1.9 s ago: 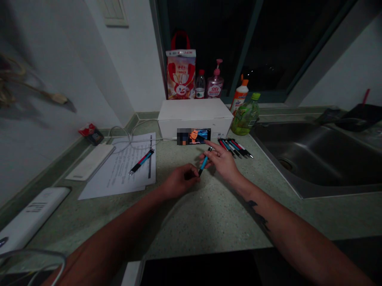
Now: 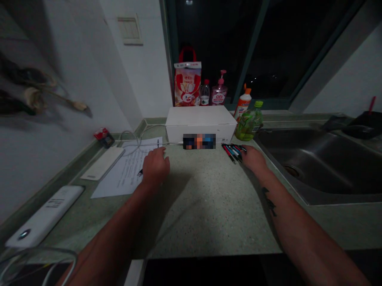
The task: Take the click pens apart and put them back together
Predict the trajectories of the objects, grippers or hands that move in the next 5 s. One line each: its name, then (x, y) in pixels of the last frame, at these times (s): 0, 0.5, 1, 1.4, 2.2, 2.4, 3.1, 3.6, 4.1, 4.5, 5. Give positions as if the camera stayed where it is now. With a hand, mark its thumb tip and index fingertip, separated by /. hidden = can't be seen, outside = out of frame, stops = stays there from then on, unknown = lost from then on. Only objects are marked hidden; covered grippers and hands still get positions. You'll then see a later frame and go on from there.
blue click pen: (241, 149) (251, 153) stops
blue click pen: (142, 172) (156, 160) (195, 166) (198, 163) (199, 167) (203, 166) (203, 167) (201, 168) (206, 166) (215, 157) (204, 164)
black pen grip section: hidden hidden hidden (191, 162) hidden hidden hidden (193, 169) (189, 169) (185, 167) (189, 172)
left hand: (166, 158)/(165, 150) (153, 160)/(154, 161) (190, 168)/(195, 167) (186, 163)/(189, 165) (191, 167)/(192, 173) (192, 167)/(192, 174) (191, 167)/(191, 173) (195, 171)/(197, 168) (191, 169)/(194, 168) (186, 169)/(189, 169) (198, 171)/(201, 170)
right hand: (242, 151)/(241, 147) (229, 152)/(226, 146) (197, 171)/(193, 165) (206, 164)/(203, 165) (202, 168)/(199, 167) (202, 169)/(199, 167) (202, 168)/(200, 165) (200, 171)/(198, 168) (205, 167)/(201, 166) (214, 158)/(211, 157) (202, 167)/(193, 167)

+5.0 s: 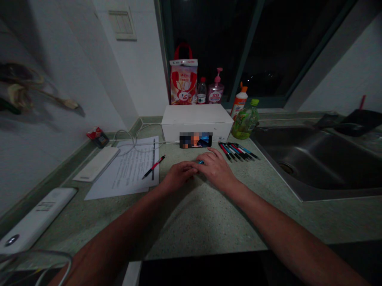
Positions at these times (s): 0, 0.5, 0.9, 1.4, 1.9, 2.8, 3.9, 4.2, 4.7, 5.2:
blue click pen: (201, 163) (201, 167) (200, 171) (193, 172) stops
black pen grip section: (186, 171) (190, 176) (190, 176) (183, 169) (189, 168) (182, 167) (194, 167) stops
left hand: (195, 170)/(198, 169) (193, 177)/(196, 178) (192, 179)/(194, 178) (183, 170)/(186, 171) (188, 171)/(192, 168) (185, 166)/(186, 168) (195, 171)/(192, 164) (191, 167)/(191, 165) stops
right hand: (199, 166)/(190, 167) (200, 170)/(198, 166) (200, 174)/(199, 171) (198, 174)/(197, 172) (199, 168)/(197, 169) (206, 164)/(204, 165) (196, 171)/(192, 170) (199, 163)/(200, 168) (200, 163)/(199, 166) (197, 166)/(196, 166)

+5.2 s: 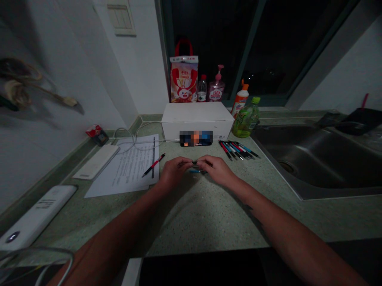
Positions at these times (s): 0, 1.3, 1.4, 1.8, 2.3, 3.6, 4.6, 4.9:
black pen grip section: (195, 163) (198, 178) (200, 180) (202, 169) (201, 166) (200, 163) stops
left hand: (191, 164)/(192, 166) (179, 168)/(182, 167) (179, 168)/(182, 167) (187, 167)/(188, 166) (193, 166)/(191, 165) stops
right hand: (197, 164)/(196, 165) (198, 183)/(194, 178) (198, 185)/(195, 180) (200, 172)/(198, 170) (200, 169)/(199, 167) (197, 167)/(196, 162) (198, 167)/(197, 162) (197, 167)/(198, 167)

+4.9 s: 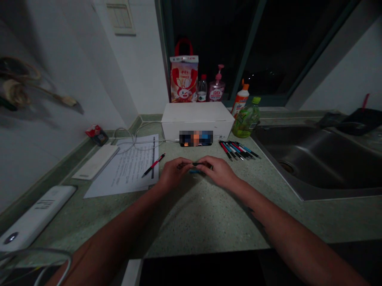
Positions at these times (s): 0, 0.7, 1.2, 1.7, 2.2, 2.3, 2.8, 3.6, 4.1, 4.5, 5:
blue click pen: (195, 172) (195, 172) (195, 172) (195, 172) (195, 172) (195, 172) (198, 172) (201, 171) (201, 173) (200, 169) (210, 155)
black pen grip section: (198, 164) (204, 182) stops
left hand: (192, 166)/(193, 166) (197, 185)/(199, 185) (188, 165)/(189, 167) (184, 165)/(185, 169) (190, 166)/(191, 170) (189, 166)/(190, 169) (185, 165)/(186, 169) (189, 177)/(192, 178) (189, 173)/(191, 175) (189, 170)/(192, 171) (184, 164)/(185, 168)
right hand: (197, 167)/(198, 167) (207, 164)/(206, 166) (208, 165)/(206, 167) (208, 164)/(207, 167) (205, 165)/(204, 168) (205, 166)/(203, 167) (201, 174)/(201, 172) (207, 173)/(206, 172) (206, 174)/(205, 173) (204, 172)/(201, 171) (210, 159)/(210, 156)

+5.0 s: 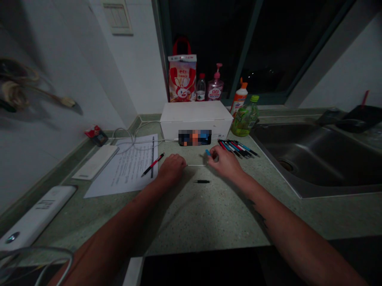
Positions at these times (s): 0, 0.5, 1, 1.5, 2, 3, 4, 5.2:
blue click pen: (209, 154) (206, 155) (199, 161) (206, 155) (206, 155) (198, 161) (200, 165) (196, 163)
black pen grip section: (203, 181) (203, 181) (203, 181) (203, 182) (182, 154) (191, 161) stops
thin white pen refill: (193, 165) (191, 156) (191, 162) (199, 153) (197, 154) hidden hidden hidden
left hand: (183, 164)/(184, 167) (180, 157)/(184, 159) (185, 162)/(190, 163) (200, 184)/(202, 180) (178, 157)/(181, 155) (184, 161)/(187, 163) (188, 166)/(190, 168) (189, 164)/(188, 163)
right hand: (209, 158)/(209, 155) (211, 156)/(204, 154) (204, 163)/(197, 161) (211, 158)/(201, 153) (212, 158)/(201, 154) (204, 162)/(195, 159) (199, 167)/(197, 166) (199, 165)/(197, 167)

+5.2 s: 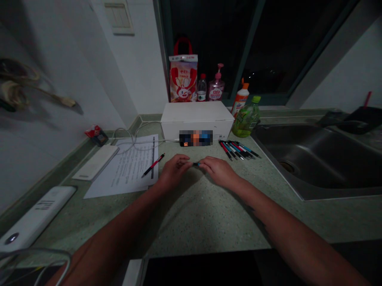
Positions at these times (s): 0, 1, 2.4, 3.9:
blue click pen: (197, 164) (197, 165) (204, 161) (260, 131)
left hand: (189, 165)/(189, 164) (189, 165)/(189, 166) (195, 175)/(195, 175) (182, 161)/(184, 154)
right hand: (200, 166)/(198, 168) (200, 166)/(198, 168) (203, 155)/(204, 139) (252, 130)/(252, 131)

